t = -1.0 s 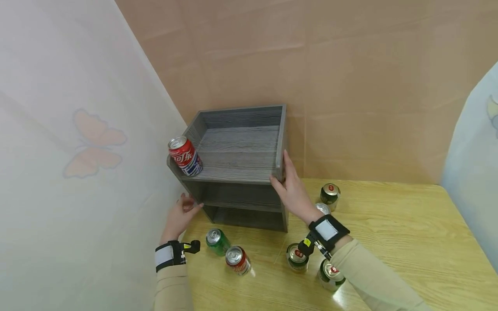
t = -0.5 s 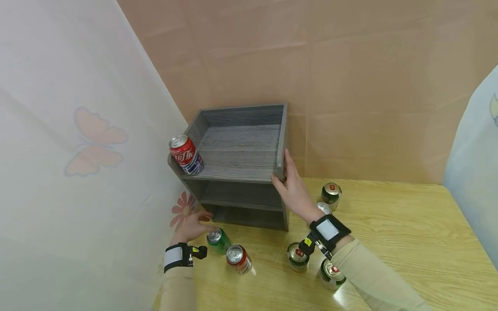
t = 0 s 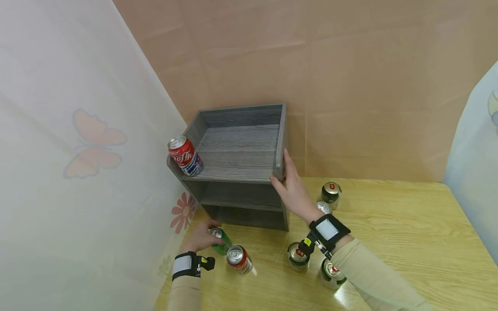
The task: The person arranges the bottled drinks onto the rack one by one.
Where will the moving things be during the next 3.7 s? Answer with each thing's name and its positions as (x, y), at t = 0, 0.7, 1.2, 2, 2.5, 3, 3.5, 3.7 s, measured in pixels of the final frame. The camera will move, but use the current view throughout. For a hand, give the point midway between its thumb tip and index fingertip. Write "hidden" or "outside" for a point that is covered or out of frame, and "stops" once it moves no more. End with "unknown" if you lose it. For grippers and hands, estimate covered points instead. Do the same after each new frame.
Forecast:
green soda can: (222, 241) (221, 240) (221, 240) (217, 228) (213, 218) (209, 210) (208, 203) (208, 198)
left hand: (225, 237) (224, 240) (225, 239) (219, 227) (216, 216) (213, 210) (213, 204) (212, 197)

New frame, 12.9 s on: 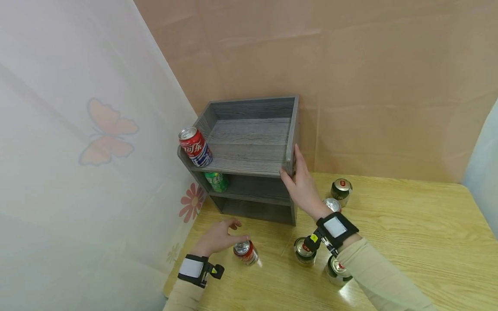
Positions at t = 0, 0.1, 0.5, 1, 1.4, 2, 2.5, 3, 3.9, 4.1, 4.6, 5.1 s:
red cola can: (246, 251) (246, 251) (247, 250) (249, 250) (249, 250) (248, 250) (247, 244) (243, 235) (239, 219) (239, 216) (231, 205) (227, 195)
left hand: (248, 234) (251, 240) (256, 251) (255, 252) (254, 251) (254, 250) (253, 246) (249, 237) (243, 217) (243, 214) (236, 203) (233, 193)

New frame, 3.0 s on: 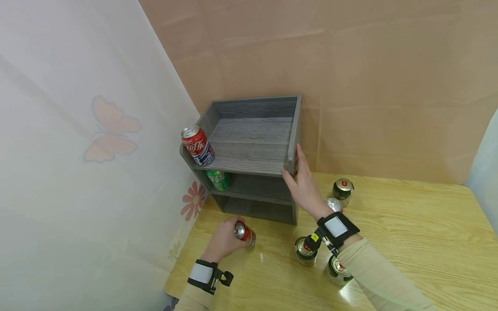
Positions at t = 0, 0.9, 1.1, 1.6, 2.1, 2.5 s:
red cola can: (244, 233) (240, 218) (240, 215) (233, 203) (229, 194) (223, 186)
left hand: (250, 236) (245, 216) (245, 213) (238, 202) (234, 191) (229, 185)

